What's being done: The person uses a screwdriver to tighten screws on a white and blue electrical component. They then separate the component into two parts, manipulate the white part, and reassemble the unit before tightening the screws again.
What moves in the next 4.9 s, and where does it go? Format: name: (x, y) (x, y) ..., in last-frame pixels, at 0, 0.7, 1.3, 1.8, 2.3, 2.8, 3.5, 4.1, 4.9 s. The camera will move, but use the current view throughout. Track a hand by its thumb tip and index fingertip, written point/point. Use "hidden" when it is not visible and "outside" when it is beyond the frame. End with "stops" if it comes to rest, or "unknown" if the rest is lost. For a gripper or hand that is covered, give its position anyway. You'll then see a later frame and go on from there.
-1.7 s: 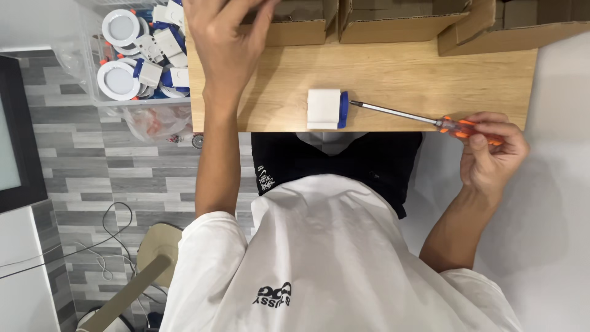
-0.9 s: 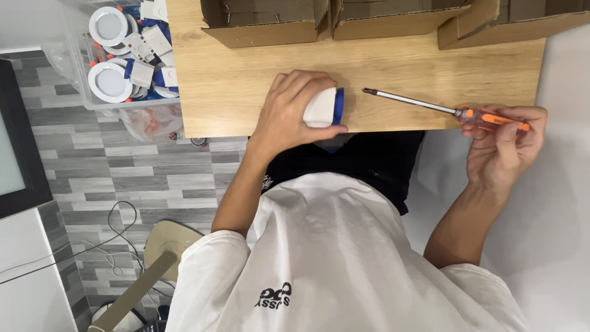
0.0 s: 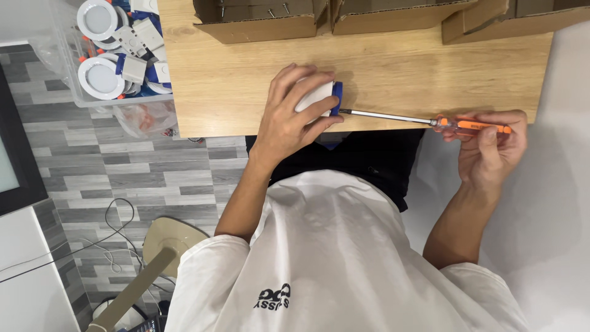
left hand: (344, 117)/(335, 101) (344, 117)/(339, 98) (344, 115)/(341, 98) (344, 115)/(341, 97) (344, 116)/(341, 97) (343, 115)/(341, 98) (335, 111)/(340, 99) (329, 110)/(335, 99) (330, 108)/(343, 101)
right hand: (489, 128)/(486, 121) (473, 115)/(466, 123) (455, 135)/(473, 124) (460, 124)/(464, 110) (466, 119)/(457, 102) (453, 136)/(475, 116) (460, 133)/(463, 109) (450, 132)/(467, 119) (470, 123)/(455, 111)

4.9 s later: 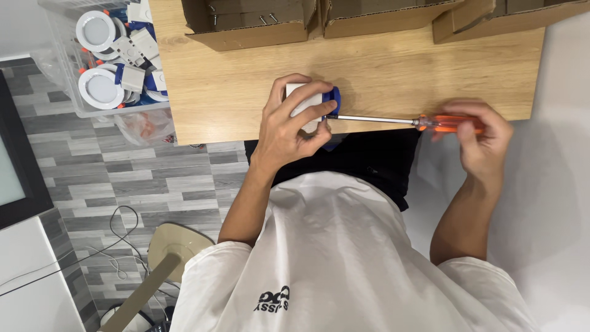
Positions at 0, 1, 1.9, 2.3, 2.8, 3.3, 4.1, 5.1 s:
orange-handled screwdriver: (414, 122) (416, 121) (417, 121) (417, 121) (417, 117) (421, 120) (444, 117) (440, 112)
left hand: (322, 113)/(333, 106) (321, 115)/(333, 107) (322, 117)/(333, 107) (320, 117)/(332, 107) (321, 115)/(332, 107) (321, 112)/(331, 108) (324, 103)/(320, 98) (339, 123)/(314, 93)
right hand: (462, 123)/(447, 111) (449, 129)/(461, 116) (464, 110)/(454, 108) (454, 129)/(462, 109) (444, 126)/(465, 107) (462, 125)/(469, 113) (496, 137)/(501, 124) (486, 125)/(490, 114)

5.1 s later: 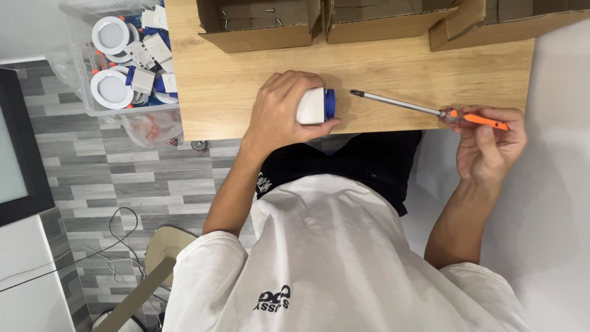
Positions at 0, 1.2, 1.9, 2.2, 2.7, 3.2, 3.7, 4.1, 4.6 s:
orange-handled screwdriver: (439, 113) (423, 131) (418, 131) (415, 133) stops
left hand: (341, 119)/(319, 89) (334, 123)/(332, 111) (327, 123)/(336, 111) stops
right hand: (483, 126)/(486, 116) (472, 134)/(471, 128) (468, 131)/(465, 124) (457, 130)/(455, 131) (454, 126)/(444, 117) (445, 146)/(463, 125) (451, 141)/(464, 125) (454, 124)/(444, 125) (450, 131)/(443, 119)

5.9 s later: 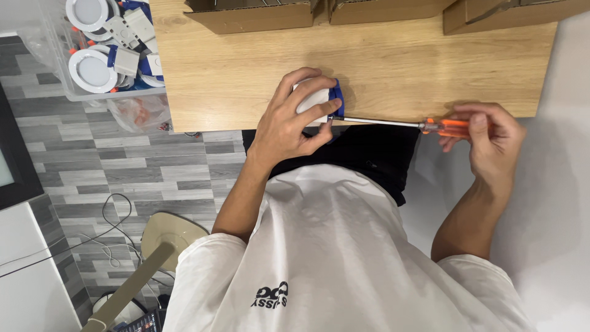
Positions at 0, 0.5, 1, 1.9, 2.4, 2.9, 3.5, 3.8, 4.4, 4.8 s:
orange-handled screwdriver: (420, 125) (422, 122) (421, 123) (421, 122) (423, 121) (436, 131) (444, 94) (430, 88) (411, 72) (410, 74)
small metal screw: (330, 118) (330, 118) (330, 117) (330, 117) (331, 117) (334, 119) (262, 8) (259, 3) outside outside
left hand: (327, 115)/(336, 104) (327, 117)/(337, 105) (327, 116)/(336, 105) (329, 115)/(337, 105) (329, 115)/(337, 107) (339, 118)/(339, 111) (264, 13)/(257, 12) outside (339, 102)/(334, 76) (328, 93)/(335, 76)
right hand: (474, 113)/(456, 110) (453, 132)/(468, 115) (456, 129)/(467, 118) (461, 115)/(457, 113) (468, 120)/(461, 109) (471, 137)/(481, 127) (476, 105)/(481, 101) (456, 98)/(469, 95) (424, 82)/(439, 77) (329, 125)/(335, 83)

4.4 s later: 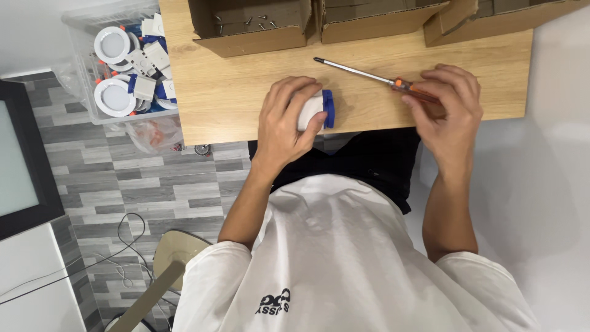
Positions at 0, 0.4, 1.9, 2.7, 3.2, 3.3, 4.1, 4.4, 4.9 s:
orange-handled screwdriver: (389, 82) (386, 83) (386, 83) (386, 86) (400, 147) (398, 150) (393, 151) stops
white socket housing: (310, 110) (309, 111) (275, 98) stops
blue socket cap with black terminal insert: (328, 109) (328, 110) (331, 138) (326, 131) (318, 136) (318, 136) (321, 144) stops
left hand: (324, 110)/(320, 88) (314, 103)/(321, 89) (347, 156)/(320, 122) (339, 145)/(320, 109) (330, 151)/(323, 114) (336, 153)/(322, 115) (335, 145)/(330, 127) (329, 146)/(328, 131) (326, 142)/(323, 127)
right hand: (403, 91)/(416, 85) (320, 133)/(322, 94) (337, 146)/(345, 131) (387, 87)/(371, 81) (393, 145)/(379, 139) (391, 149)/(376, 144) (391, 148)/(370, 148) (387, 155)/(366, 153) (389, 153)/(369, 149)

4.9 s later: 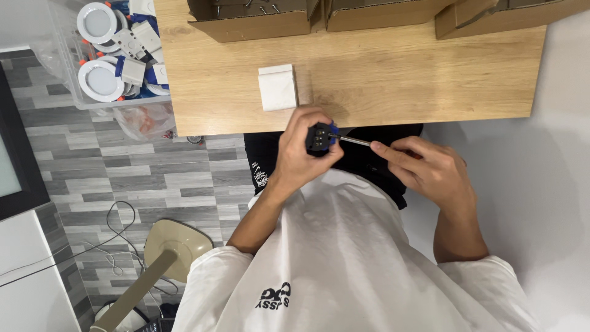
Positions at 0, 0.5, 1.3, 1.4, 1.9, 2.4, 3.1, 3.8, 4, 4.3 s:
orange-handled screwdriver: (398, 150) (394, 153) (386, 166) (388, 166) (394, 162) (391, 158) (388, 162) (420, 99) (412, 91) (410, 89)
left hand: (331, 137)/(329, 121) (330, 139)/(330, 122) (336, 147)/(339, 133) (337, 146)/(340, 133) (330, 140)/(329, 123) (331, 141)/(330, 124) (332, 142)/(332, 122) (341, 153)/(330, 122) (344, 154)/(332, 122) (341, 157)/(324, 127)
right hand: (396, 149)/(375, 145) (387, 152)/(369, 150) (379, 166)/(362, 160) (380, 165)/(362, 158) (386, 160)/(368, 153) (383, 156)/(362, 154) (380, 156)/(362, 155) (394, 97)/(388, 94) (386, 89)/(381, 90) (375, 92)/(379, 83)

